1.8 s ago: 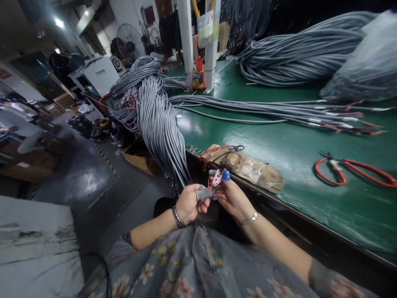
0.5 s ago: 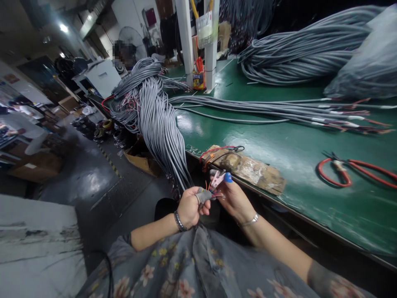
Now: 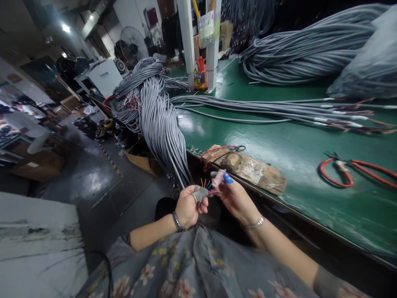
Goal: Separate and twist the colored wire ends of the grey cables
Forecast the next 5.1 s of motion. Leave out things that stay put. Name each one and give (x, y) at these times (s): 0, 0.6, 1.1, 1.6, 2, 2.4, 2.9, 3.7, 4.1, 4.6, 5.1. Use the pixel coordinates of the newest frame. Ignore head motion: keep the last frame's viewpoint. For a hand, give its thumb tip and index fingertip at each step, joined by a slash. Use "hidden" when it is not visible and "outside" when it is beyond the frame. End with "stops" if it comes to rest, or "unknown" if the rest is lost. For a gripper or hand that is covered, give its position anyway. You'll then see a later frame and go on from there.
left hand: (209, 188)/(203, 196) (211, 189)/(205, 197) (218, 204)/(208, 208) (215, 198)/(207, 206) (211, 189)/(207, 195) (212, 191)/(207, 198) (224, 214)/(213, 214) (213, 198)/(207, 207) (204, 190)/(200, 198) (214, 191)/(210, 199) (215, 192)/(212, 199)
right hand: (222, 173)/(215, 177) (221, 173)/(215, 174) (210, 198)/(212, 199) (229, 181)/(219, 189) (226, 172)/(214, 176) (228, 173)/(213, 179) (207, 200)/(213, 203) (208, 195)/(211, 198) (208, 196)/(212, 199) (226, 173)/(215, 181) (226, 171)/(212, 176)

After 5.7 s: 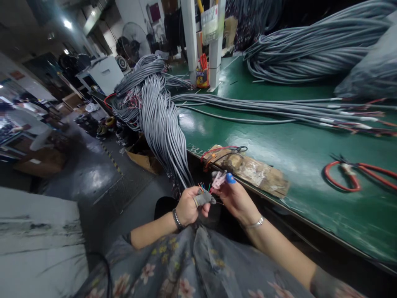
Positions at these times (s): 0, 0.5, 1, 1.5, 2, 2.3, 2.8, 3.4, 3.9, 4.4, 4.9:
left hand: (212, 193)/(208, 200) (213, 190)/(210, 198) (214, 191)/(209, 198) (211, 194)/(208, 202) (214, 189)/(208, 197) (214, 190)/(208, 198) (212, 194)/(208, 201) (217, 192)/(209, 199) (214, 194)/(208, 200) (217, 208)/(210, 211) (212, 192)/(207, 199)
right hand: (227, 174)/(217, 176) (223, 173)/(215, 181) (225, 175)/(215, 176) (226, 174)/(215, 180) (225, 175)/(216, 179) (225, 175)/(215, 177) (225, 175)/(217, 177) (225, 175)/(217, 175) (230, 174)/(215, 177) (206, 201)/(210, 203) (230, 181)/(219, 189)

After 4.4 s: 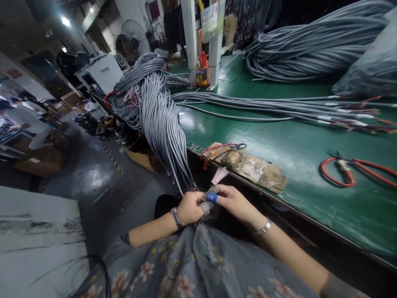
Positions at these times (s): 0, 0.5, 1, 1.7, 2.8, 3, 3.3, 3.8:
small bunch of grey cables: (184, 184) (183, 180) stops
left hand: (216, 204)/(209, 207) (211, 188)/(207, 195) (212, 185)/(208, 191) (211, 188)/(207, 196) (206, 186)/(201, 193) (206, 185)/(202, 190) (209, 183)/(206, 189) (208, 188)/(207, 192)
right hand: (206, 197)/(210, 199) (229, 178)/(219, 186) (224, 168)/(217, 176) (227, 169)/(217, 177) (227, 168)/(214, 174) (222, 171)/(214, 174) (227, 172)/(215, 178) (229, 171)/(214, 174)

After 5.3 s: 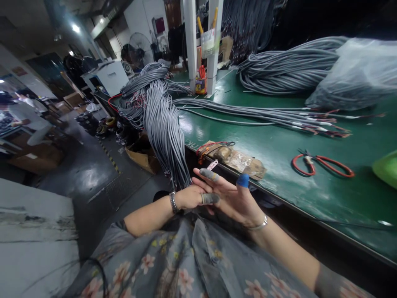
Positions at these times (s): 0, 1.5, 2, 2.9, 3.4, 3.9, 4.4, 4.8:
small bunch of grey cables: (181, 181) (177, 168) (176, 167) (179, 165) (180, 165) hidden hidden hidden
long bundle of grey cables: (259, 113) (259, 113) (259, 113) (259, 113) (259, 113) (259, 113) (254, 112) (248, 128)
left hand: (223, 200)/(216, 210) (207, 180)/(206, 171) (194, 178)/(191, 185) (180, 186)/(190, 175) (179, 156)/(184, 150) (211, 127)/(214, 116) (236, 115)/(233, 105) (225, 131)/(217, 127)
right hand: (243, 169)/(201, 171) (240, 164)/(203, 161) (254, 156)/(215, 151) (253, 143)/(226, 151) (253, 142)/(249, 138) (248, 147)/(246, 143) (244, 149)/(244, 141) (248, 150)/(244, 144)

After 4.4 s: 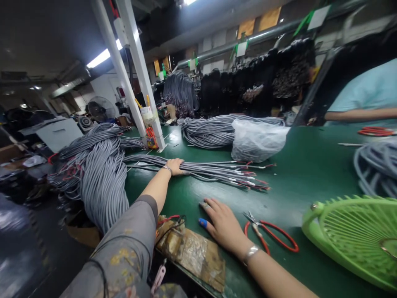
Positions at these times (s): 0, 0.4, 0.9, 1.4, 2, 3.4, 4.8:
long bundle of grey cables: (200, 170) (198, 190) (191, 196) (191, 193) (191, 192) (191, 191) hidden
left hand: (187, 173)/(183, 162) (180, 193)/(172, 187) (173, 195)/(170, 194) (171, 185)/(175, 173) (165, 207)/(164, 195) (142, 185)/(148, 175) unknown
right hand: (201, 218)/(198, 205) (204, 218)/(200, 208) (209, 208)/(208, 204) (210, 208)/(210, 202) (210, 208)/(210, 202) (210, 207)/(210, 202) (209, 208)/(207, 201)

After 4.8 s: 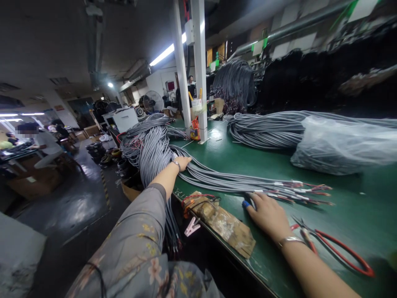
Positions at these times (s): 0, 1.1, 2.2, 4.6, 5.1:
small bunch of grey cables: hidden (221, 163) (220, 204) (171, 207) (166, 218)
right hand: (247, 201)/(245, 195) (247, 200)/(246, 196) (248, 198)/(248, 201) (239, 208)/(233, 205) (184, 259)/(192, 284)

